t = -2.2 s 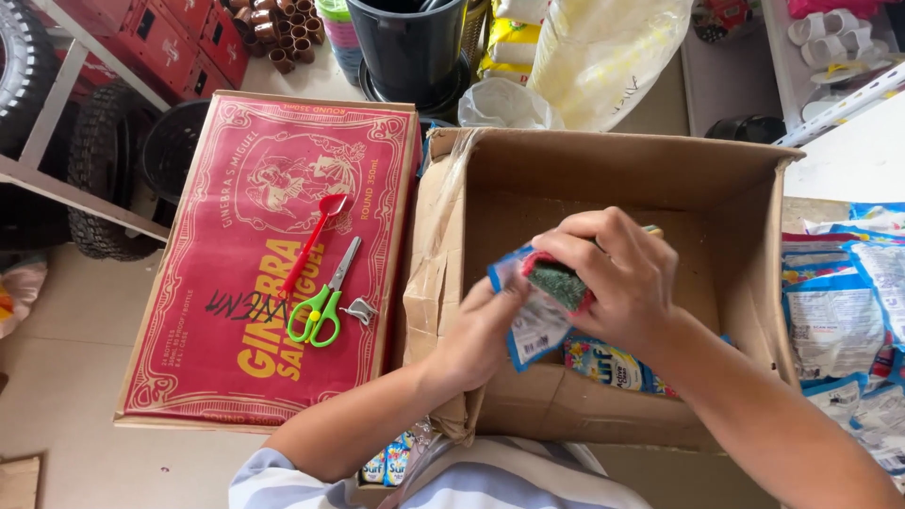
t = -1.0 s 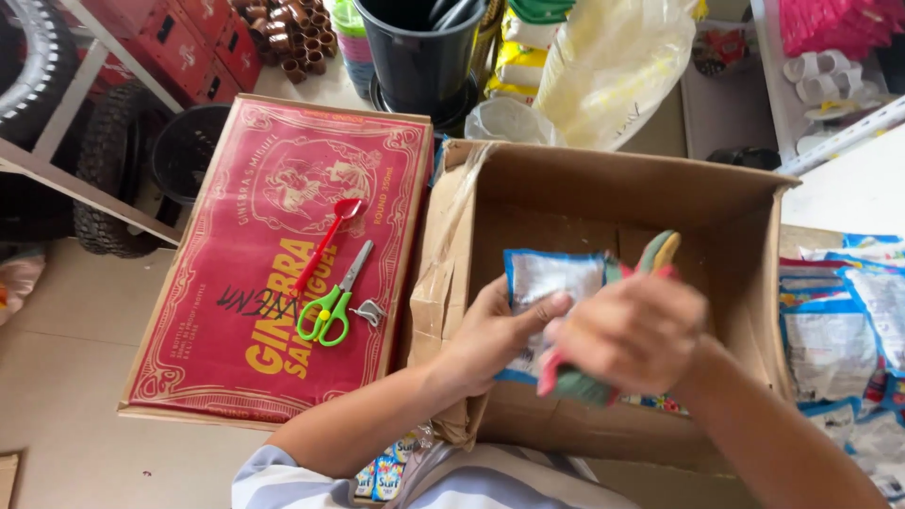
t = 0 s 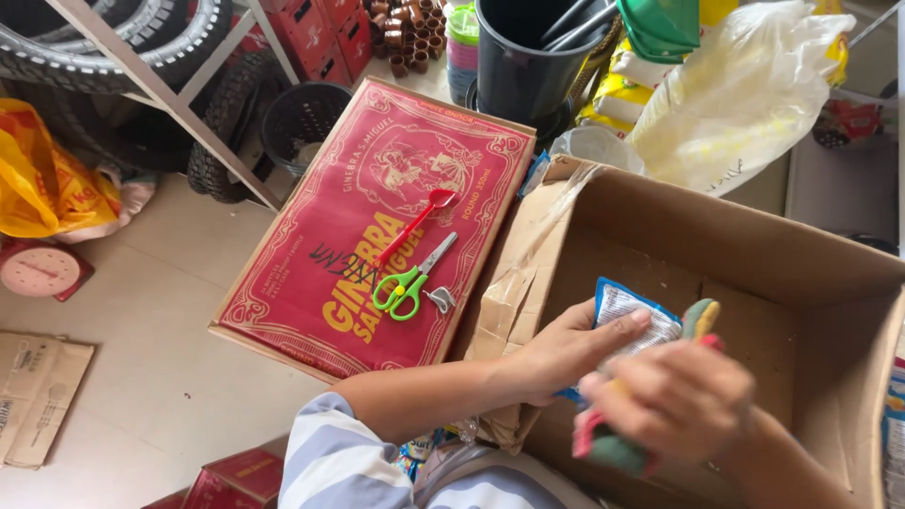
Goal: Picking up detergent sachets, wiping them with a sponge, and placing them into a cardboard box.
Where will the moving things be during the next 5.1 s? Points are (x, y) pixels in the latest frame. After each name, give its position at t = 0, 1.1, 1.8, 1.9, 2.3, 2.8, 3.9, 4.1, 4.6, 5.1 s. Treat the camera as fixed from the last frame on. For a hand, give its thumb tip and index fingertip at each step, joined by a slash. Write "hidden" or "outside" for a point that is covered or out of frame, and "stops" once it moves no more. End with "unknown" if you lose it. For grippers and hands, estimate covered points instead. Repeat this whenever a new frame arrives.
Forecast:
multicolored cleaning cloth: (629, 417) (688, 335) (674, 390) (638, 398) (783, 338) (763, 358) (667, 371) (790, 293) (795, 281) (792, 296)
blue Surf detergent sachet: (629, 325) (609, 345) (616, 340) (623, 328) (637, 325) (721, 277) (667, 323) (673, 340) stops
left hand: (645, 315)/(654, 335) (634, 307)/(652, 327) (642, 311)/(661, 320) (641, 315)/(661, 324) (657, 363)/(653, 300) (617, 285)/(648, 275) (642, 378)/(682, 300) (638, 376)/(682, 299) (642, 368)/(677, 296) (652, 345)/(666, 300)
right hand: (590, 403)/(599, 379) (658, 320)/(671, 293) (618, 384)/(638, 350) (594, 394)/(608, 360) (761, 299)/(758, 250) (714, 338)/(733, 303) (643, 347)/(652, 312) (752, 271)/(779, 244) (763, 251)/(784, 231) (773, 248)/(783, 224)

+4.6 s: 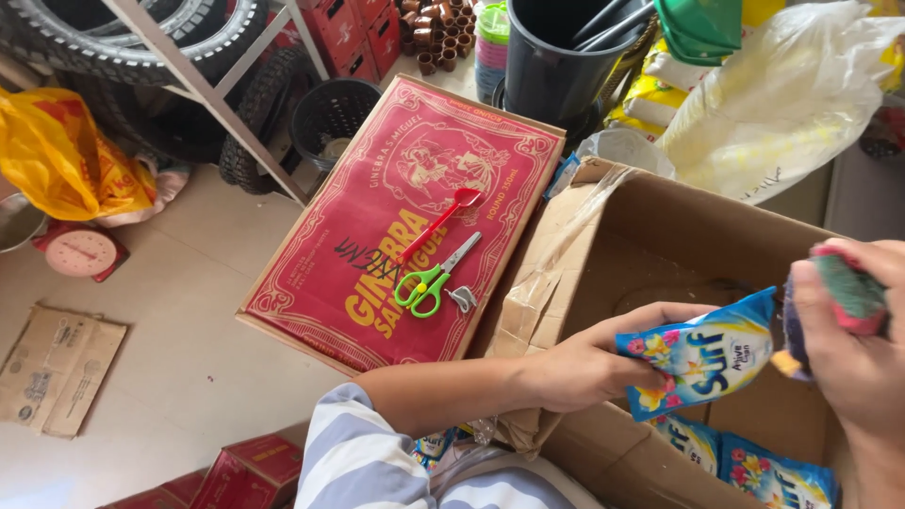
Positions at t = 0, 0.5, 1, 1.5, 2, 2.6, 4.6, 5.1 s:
multicolored cleaning cloth: (837, 304) (832, 319) (787, 338) (759, 364) (696, 349) (678, 372) hidden hidden
blue Surf detergent sachet: (699, 353) (698, 352) (748, 241) (671, 309) (678, 321) (684, 310) hidden hidden
left hand: (666, 385)/(707, 312) (678, 363)/(695, 316) (646, 287)/(658, 274) (670, 385)/(687, 301) (664, 400)/(684, 353) (672, 390)/(692, 358) (883, 406)/(902, 389) (842, 435)/(868, 406)
right hand: (803, 271)/(828, 250) (814, 267)/(826, 242) (733, 321)/(772, 289) (702, 344)/(719, 319) (678, 323)/(679, 302) (674, 358)/(684, 310) unknown

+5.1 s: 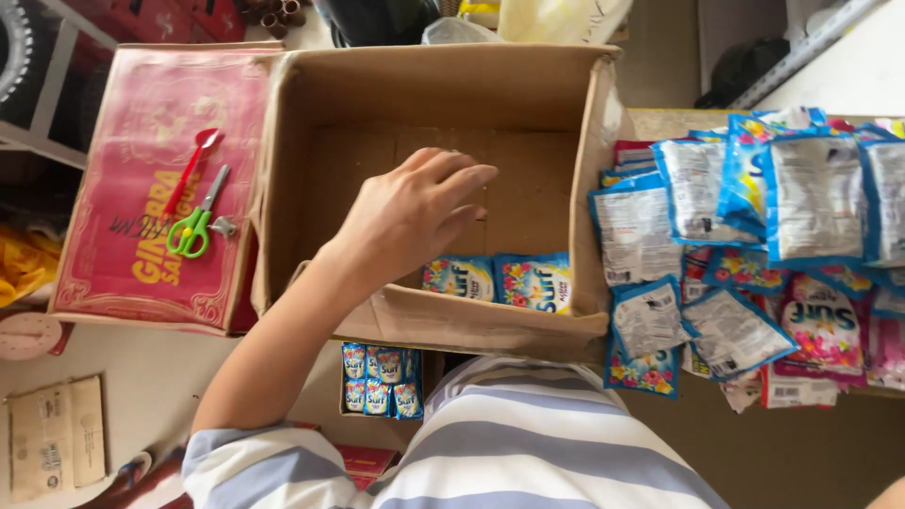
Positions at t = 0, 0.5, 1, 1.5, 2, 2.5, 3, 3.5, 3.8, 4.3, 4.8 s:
multicolored cleaning cloth: hidden (572, 161) (547, 213) (549, 213) (538, 194) (489, 129) (470, 134) (481, 155) (482, 154) (591, 98) (427, 103)
blue Surf detergent sachet: (458, 279) (458, 279) (458, 279) (458, 279) (458, 279) (458, 279) (458, 279) (458, 271) (444, 269) (442, 168) (410, 146)
left hand: (476, 207)/(485, 174) (504, 239)/(512, 157) (482, 228)/(496, 181) (466, 212)/(492, 175) (467, 216)/(495, 180) (450, 131)/(442, 122) (450, 284)/(477, 249) (456, 288)/(482, 256) (457, 288)/(485, 260) (476, 175)/(476, 152) (447, 147)/(454, 108)

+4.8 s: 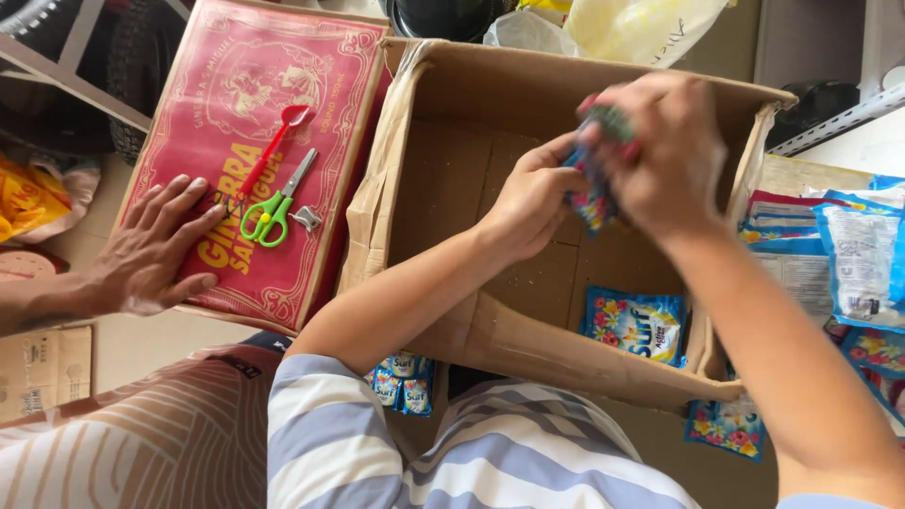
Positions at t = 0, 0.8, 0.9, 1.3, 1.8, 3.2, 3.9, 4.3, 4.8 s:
multicolored cleaning cloth: (605, 141) (628, 113) (692, 98) (653, 152) (689, 127) (661, 145) (667, 137) (641, 169) (624, 161)
blue Surf detergent sachet: (588, 191) (602, 162) (616, 145) (616, 166) (602, 150) (570, 155) (576, 147) (577, 161) (596, 155)
left hand: (586, 181)/(601, 140) (576, 180)/(598, 112) (571, 170)/(586, 98) (615, 204)/(633, 143) (608, 198)/(637, 124) (594, 136)/(596, 122) (587, 135)/(591, 116) (594, 128)/(585, 141) (589, 139)/(592, 139)
right hand: (593, 131)/(612, 97) (608, 97)/(632, 65) (675, 59)/(700, 42) (625, 138)/(629, 115) (667, 109)/(678, 87) (630, 104)/(660, 71) (657, 91)/(678, 84) (625, 125)/(632, 130) (581, 146)/(616, 110)

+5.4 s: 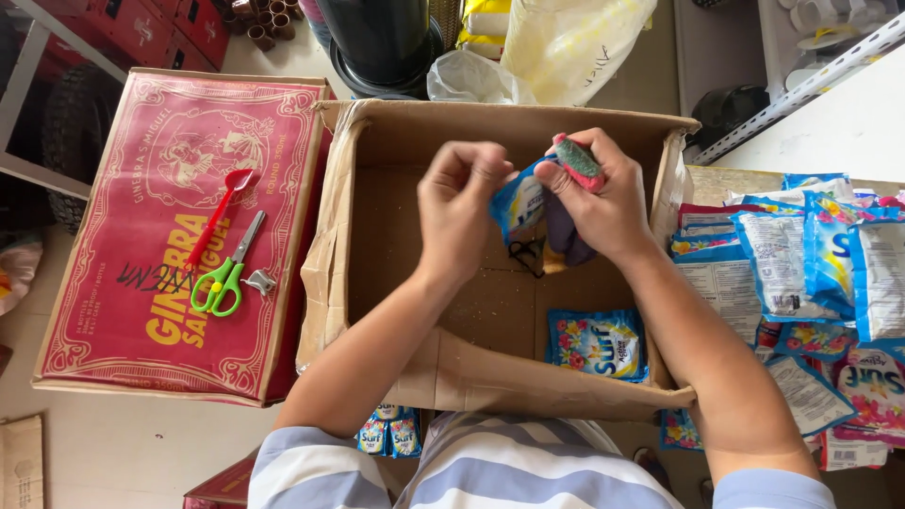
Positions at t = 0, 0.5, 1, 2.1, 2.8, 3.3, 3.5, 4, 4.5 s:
multicolored cleaning cloth: (570, 198) (582, 190) (583, 195) (556, 204) (544, 220) (570, 180) (562, 200) (592, 200) (574, 202)
blue Surf detergent sachet: (520, 201) (529, 178) (533, 187) (522, 185) (516, 201) (523, 189) (522, 183) (516, 156) (510, 207)
left hand: (489, 146)/(494, 163) (492, 143)/(490, 148) (543, 199)/(543, 171) (520, 192)/(534, 158) (512, 212)/(541, 166) (514, 197)/(536, 156) (511, 191)/(529, 144) (488, 158)/(492, 129) (522, 207)/(529, 146)
right hand: (538, 166)/(555, 158) (554, 149)/(572, 146) (562, 156)/(570, 155) (537, 163)/(546, 138) (525, 189)/(536, 152) (546, 146)/(559, 119) (540, 165)/(553, 120) (591, 150)/(583, 130) (545, 179)/(554, 152)

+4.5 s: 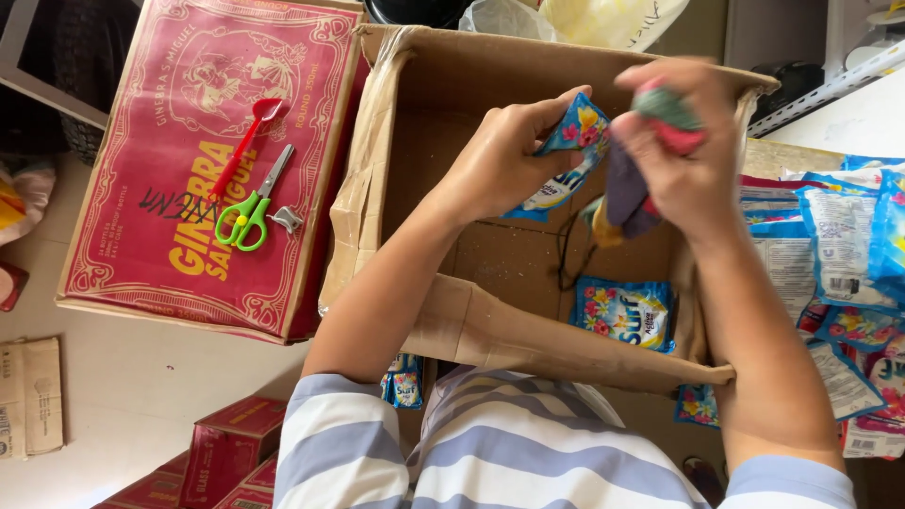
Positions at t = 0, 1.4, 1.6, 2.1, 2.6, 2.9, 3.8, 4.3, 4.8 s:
multicolored cleaning cloth: (643, 156) (582, 140) (625, 104) (612, 114) (632, 136) (666, 117) (678, 106) (678, 107) (657, 115)
blue Surf detergent sachet: (563, 158) (555, 178) (572, 170) (564, 161) (573, 137) (582, 131) (594, 116) (585, 110) (588, 132)
left hand: (577, 159)/(594, 91) (557, 149)/(579, 135) (574, 153)/(600, 130) (566, 133)/(587, 118) (581, 144)/(584, 95) (574, 128)/(592, 90) (581, 109)/(574, 93) (568, 99)/(556, 84) (601, 137)/(606, 92)
right hand: (615, 126)/(629, 97) (546, 136)/(547, 101) (592, 63)/(626, 48) (590, 84)/(609, 58) (596, 105)/(615, 91) (668, 66)/(676, 57) (676, 59)/(690, 47) (694, 47)/(699, 36) (643, 82)/(658, 64)

